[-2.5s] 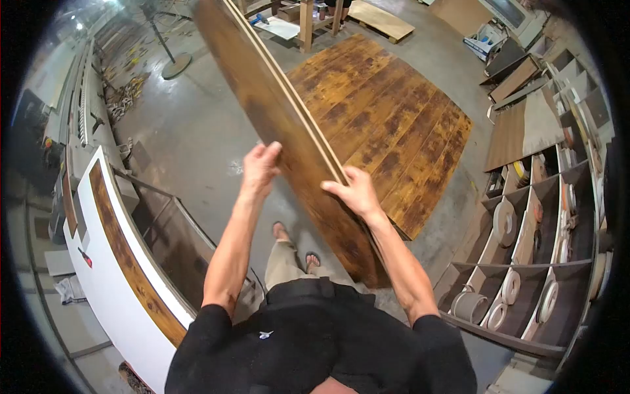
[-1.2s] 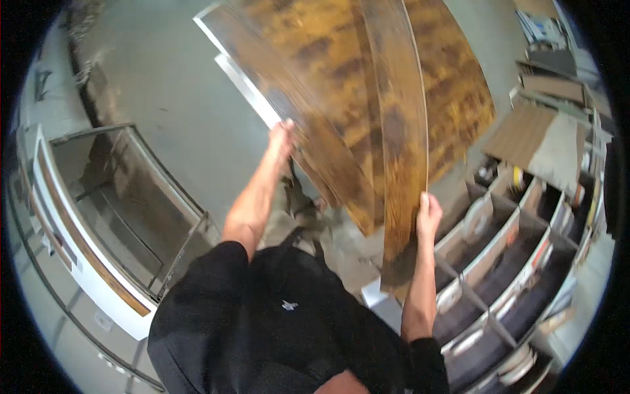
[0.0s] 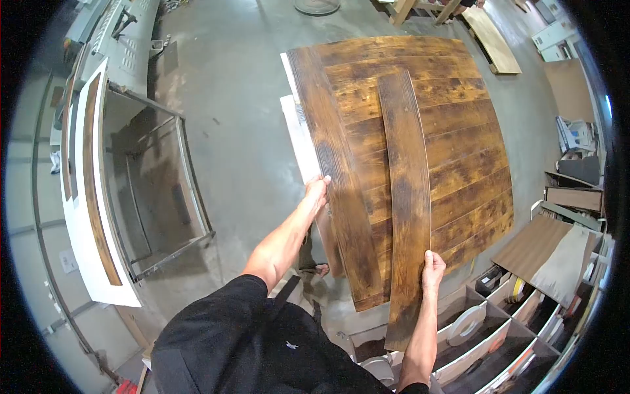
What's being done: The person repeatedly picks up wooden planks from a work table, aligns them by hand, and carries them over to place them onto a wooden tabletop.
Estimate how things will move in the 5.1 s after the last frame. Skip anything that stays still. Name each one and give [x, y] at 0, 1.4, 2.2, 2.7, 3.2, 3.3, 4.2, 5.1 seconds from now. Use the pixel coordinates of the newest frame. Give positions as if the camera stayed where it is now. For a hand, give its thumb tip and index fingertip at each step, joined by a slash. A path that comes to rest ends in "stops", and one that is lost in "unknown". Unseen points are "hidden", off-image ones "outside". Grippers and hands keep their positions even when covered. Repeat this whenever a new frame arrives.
brown wood-grain plank: [333, 172] [321, 187] [324, 202] [325, 198] [358, 126] stops
brown wood-grain plank: [408, 197] [361, 182] [371, 208] [372, 200] [371, 155] stops
brown wood-grain plank: hidden hidden hidden hidden [51, 119] [51, 119] [51, 119] [39, 185]
left hand: [329, 177]/[331, 174] [332, 188]/[324, 194] [343, 205]/[333, 209] [340, 203]/[331, 209] [224, 240]/[225, 247] [188, 254]/[191, 261] [99, 240]/[88, 232] [76, 216]/[63, 210]
right hand: [429, 253]/[424, 257] [385, 204]/[401, 196] [394, 299]/[394, 300] [402, 299]/[398, 301] [402, 285]/[414, 288] [400, 281]/[411, 281] [163, 192]/[169, 185] [121, 194]/[128, 194]

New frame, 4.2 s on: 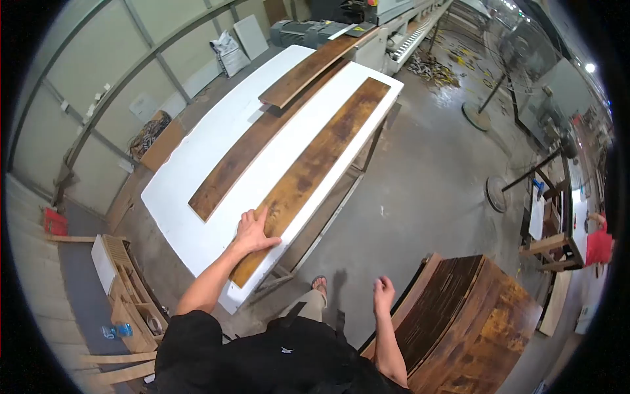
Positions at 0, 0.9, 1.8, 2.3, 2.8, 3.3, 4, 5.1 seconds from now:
brown wood-grain plank: [313, 167] [313, 167] [328, 154] [394, 255] outside outside hidden hidden
brown wood-grain plank: [313, 68] [284, 95] [363, 138] [408, 312] outside outside outside outside
left hand: [278, 242]/[263, 208] [269, 178]/[255, 145] [279, 285]/[258, 247] [249, 338]/[246, 306] outside outside outside outside
right hand: [377, 282]/[381, 278] [347, 241]/[346, 243] [344, 170]/[345, 171] [390, 305]/[389, 294] outside outside unknown

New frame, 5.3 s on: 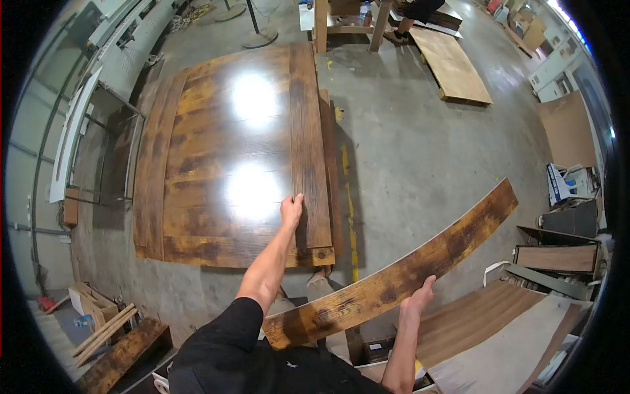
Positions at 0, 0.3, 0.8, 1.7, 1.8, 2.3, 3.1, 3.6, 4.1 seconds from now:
brown wood-grain plank: [406, 276] [403, 273] [318, 202] [282, 171] [282, 174] [283, 182] [283, 160] stops
brown wood-grain plank: [309, 143] [311, 148] [300, 131] [308, 155] [309, 160] [311, 169] [311, 151] stops
left hand: [302, 195]/[296, 203] [312, 216]/[302, 211] [270, 278]/[263, 276] [274, 211]/[262, 203] [281, 217]/[264, 205] [278, 272]/[285, 241] [276, 268]/[285, 242] [273, 266]/[283, 240] [271, 262]/[283, 240]
right hand: [435, 275]/[427, 276] [432, 274]/[424, 275] [339, 215]/[333, 214] [314, 211]/[332, 199] [314, 211]/[333, 199] [314, 215]/[332, 199] [314, 209]/[328, 188] [316, 209]/[327, 187] [316, 200]/[326, 181]

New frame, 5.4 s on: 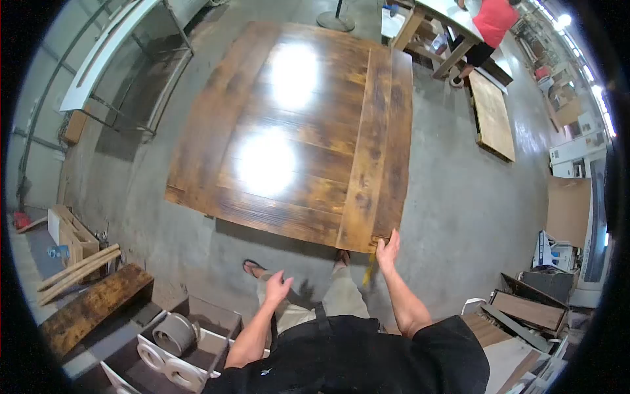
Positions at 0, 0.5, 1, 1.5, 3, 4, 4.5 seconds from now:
brown wood-grain plank: hidden [119, 12] [119, 12] [119, 12] [96, 106] [273, 136] [293, 142]
left hand: [293, 280]/[285, 274] [145, 271]/[145, 271] [90, 177]/[92, 178] [77, 94]/[75, 95] [71, 107]/[85, 108] [250, 153]/[246, 141] [191, 215]/[192, 208]
right hand: [382, 241]/[397, 230] [205, 246]/[212, 232] [130, 170]/[133, 169] [126, 129]/[130, 129] [68, 177]/[67, 165] [229, 233]/[237, 229] [254, 230]/[260, 237]

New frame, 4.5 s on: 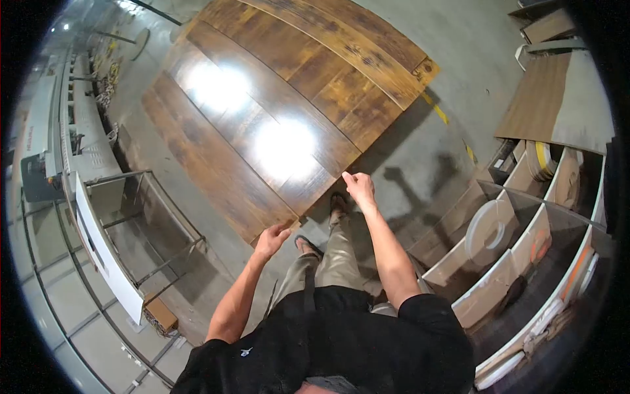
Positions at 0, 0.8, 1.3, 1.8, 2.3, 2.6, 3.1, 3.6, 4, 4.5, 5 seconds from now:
brown wood-grain plank: [278, 97] [262, 76] [246, 45] stops
brown wood-grain plank: hidden hidden hidden [60, 247] [60, 247] [60, 247] [60, 247] [60, 247] [63, 245] [68, 246] [81, 249]
left hand: [289, 231]/[284, 226] [267, 258]/[266, 257] [256, 270]/[256, 268] [197, 294]/[201, 292] [178, 294]/[182, 295] [165, 278]/[167, 282] [132, 258]/[136, 260] [101, 269]/[103, 269] [85, 251]/[83, 256] [96, 264]/[90, 265] [112, 282]/[107, 285]
right hand: [341, 175]/[351, 174] [315, 164]/[330, 131] [315, 181]/[335, 159] [235, 270]/[237, 257] [193, 257]/[199, 251] [184, 249]/[191, 245] [191, 209]/[192, 212] [137, 199]/[139, 200] [129, 215]/[130, 218] [118, 218]/[120, 220] [113, 206]/[115, 208]

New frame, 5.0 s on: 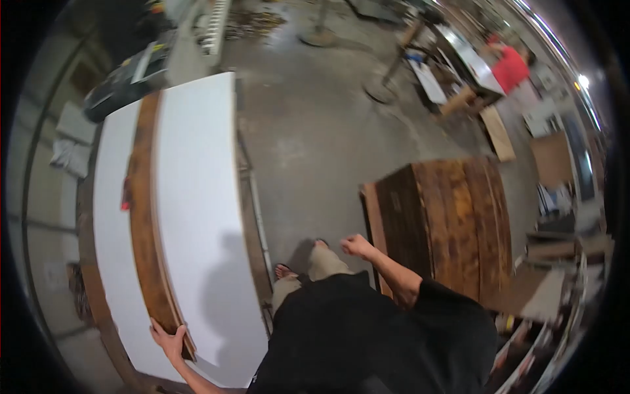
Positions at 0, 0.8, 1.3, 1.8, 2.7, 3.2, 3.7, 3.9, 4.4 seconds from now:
brown wood-grain plank: [146, 222] [136, 206] stops
left hand: [182, 329]/[150, 318] [349, 176]/[341, 174] [387, 143]/[384, 143] [392, 135]/[390, 137] [372, 137]/[368, 140] [365, 140]/[363, 144] [364, 129]/[365, 131] [359, 79]/[359, 80] [341, 69]/[331, 76]
right hand: [342, 243]/[344, 249] [451, 163]/[455, 167] [453, 155]/[459, 160] [451, 151]/[457, 156] [452, 154]/[458, 162] [453, 157]/[460, 164] [452, 153]/[458, 158] [453, 151]/[457, 155] [401, 131]/[402, 131]

